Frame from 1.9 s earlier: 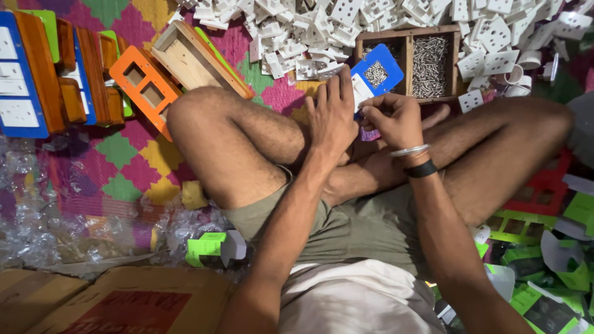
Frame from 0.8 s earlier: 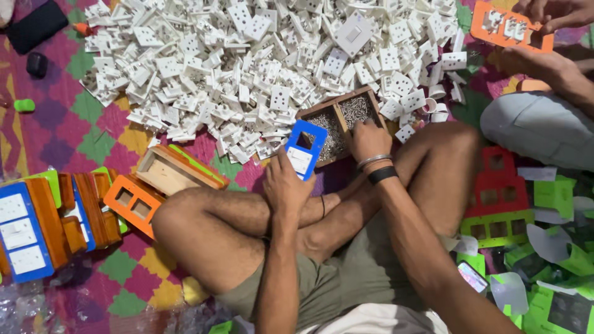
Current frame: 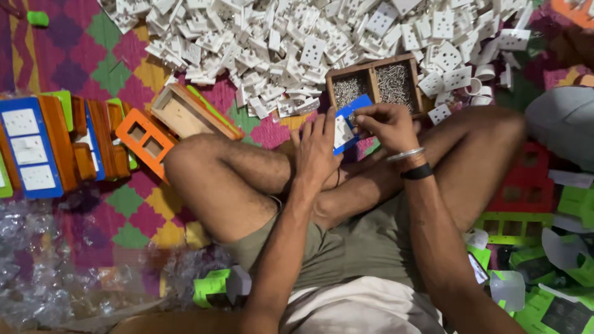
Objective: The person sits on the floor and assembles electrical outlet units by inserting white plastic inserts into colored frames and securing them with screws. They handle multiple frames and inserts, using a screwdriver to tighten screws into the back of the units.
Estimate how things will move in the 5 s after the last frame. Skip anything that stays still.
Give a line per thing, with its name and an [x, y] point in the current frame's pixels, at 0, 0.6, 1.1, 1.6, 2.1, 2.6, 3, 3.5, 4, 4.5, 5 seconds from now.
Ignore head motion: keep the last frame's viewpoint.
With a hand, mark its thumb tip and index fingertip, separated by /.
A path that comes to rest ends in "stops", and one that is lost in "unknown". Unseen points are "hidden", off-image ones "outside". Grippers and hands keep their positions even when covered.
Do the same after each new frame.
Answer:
blue faceplate with white inserts: [348, 126] [350, 126] [324, 115] [338, 119] [337, 120] [345, 122] [345, 126] [349, 127] [349, 137] [337, 116] [354, 126]
left hand: [339, 156]/[330, 109] [335, 154]/[337, 108] [331, 138]/[307, 101] [334, 143]/[316, 105] [337, 139]/[316, 104] [338, 153]/[332, 105] [330, 149]/[331, 106] [329, 144]/[335, 107] [330, 153]/[338, 113] [347, 143]/[319, 107] [346, 165]/[357, 125]
right hand: [361, 118]/[358, 114] [348, 121]/[352, 118] [378, 93]/[383, 89] [373, 94]/[384, 96] [392, 89]/[396, 88] [360, 107]/[358, 107] [353, 119]/[351, 114] [350, 126]/[349, 121] [347, 127]/[350, 120] [374, 99]/[393, 89] [380, 81]/[369, 76]

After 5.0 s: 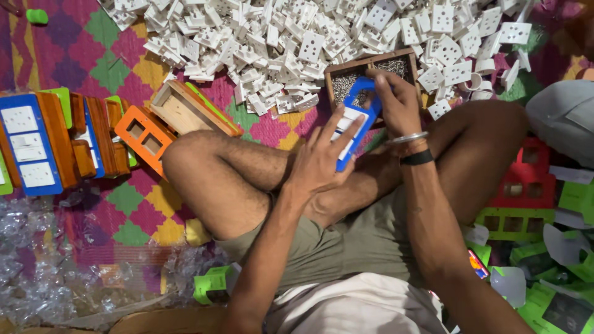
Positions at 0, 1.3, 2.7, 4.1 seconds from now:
blue faceplate with white inserts: [354, 122] [322, 90] [320, 97] [322, 92]
left hand: [346, 161]/[357, 121] [304, 103]/[324, 94] [301, 114]/[320, 103] [303, 106]/[322, 97]
right hand: [380, 76]/[369, 72] [349, 101]/[350, 102] [341, 93]/[339, 93] [338, 85]/[341, 81]

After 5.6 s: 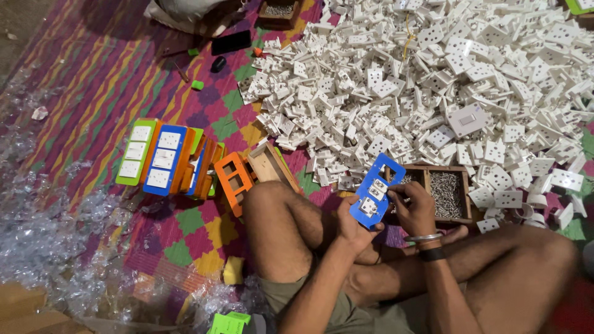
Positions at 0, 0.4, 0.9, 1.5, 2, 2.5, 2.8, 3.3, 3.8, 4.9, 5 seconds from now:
blue faceplate with white inserts: [377, 191] [377, 190] [375, 189] [371, 188] [376, 194] [369, 193] [379, 196] [388, 203] [386, 202] [373, 198] [369, 195]
left hand: [356, 196]/[373, 192] [355, 198]/[372, 195] [351, 197]/[370, 191] [350, 197]/[372, 192] [355, 199]/[375, 196] [351, 200]/[370, 195] [360, 203]/[379, 200] [371, 209]/[383, 213] [371, 207]/[383, 207] [359, 205]/[371, 201] [354, 202]/[370, 204]
right hand: [390, 193]/[393, 189] [388, 192]/[392, 189] [391, 199]/[396, 184] [414, 195]/[417, 191] [432, 199]/[443, 202] [396, 202]/[397, 202] [400, 196]/[404, 193] [397, 194]/[395, 194] [393, 193]/[394, 192] [408, 204]/[411, 202] [405, 203]/[408, 203]

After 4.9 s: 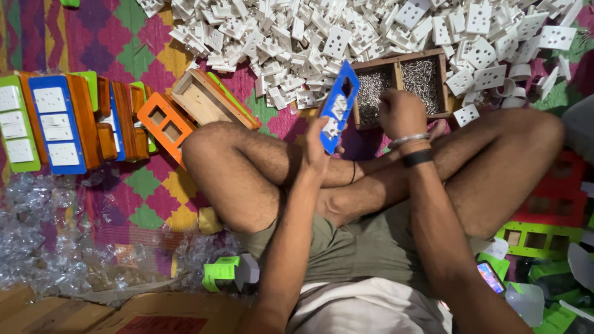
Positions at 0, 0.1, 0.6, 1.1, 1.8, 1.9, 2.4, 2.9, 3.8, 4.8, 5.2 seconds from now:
blue faceplate with white inserts: [339, 107] [334, 104] [341, 106] [353, 110] [351, 107] [351, 108] [355, 109] stops
left hand: [324, 119]/[337, 111] [319, 116]/[336, 114] [325, 115]/[341, 109] [337, 123]/[349, 108] [337, 118]/[347, 101] [336, 117]/[346, 99] [340, 117]/[351, 95] [340, 116]/[352, 94] [343, 116]/[354, 93] stops
right hand: [378, 103]/[381, 100] [375, 103]/[378, 102] [371, 93]/[376, 89] [365, 101]/[364, 98] [357, 96]/[359, 92] [357, 97]/[361, 92] [363, 85]/[366, 89] [363, 87]/[368, 88] [361, 91]/[365, 93] [363, 92]/[366, 87] [364, 90]/[366, 85]

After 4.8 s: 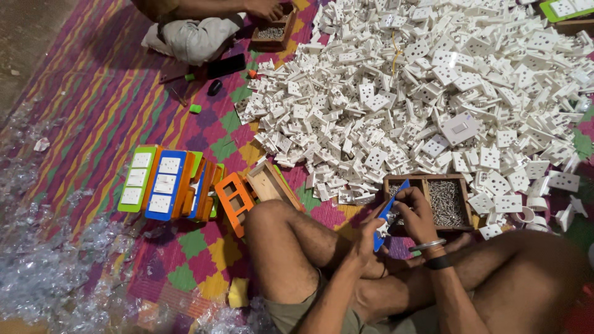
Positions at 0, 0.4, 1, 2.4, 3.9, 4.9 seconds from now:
blue faceplate with white inserts: [389, 215] [389, 215] [390, 212] [366, 199] [374, 197] [376, 194]
left hand: [380, 220]/[390, 201] [380, 219]/[390, 201] [382, 217]/[390, 198] [345, 201]/[365, 201] [343, 209]/[363, 208] [350, 203]/[370, 201]
right hand: [396, 203]/[399, 199] [397, 201]/[399, 198] [398, 199]/[400, 193] [403, 191]/[411, 188] [389, 206]/[388, 208] [388, 202]/[388, 203]

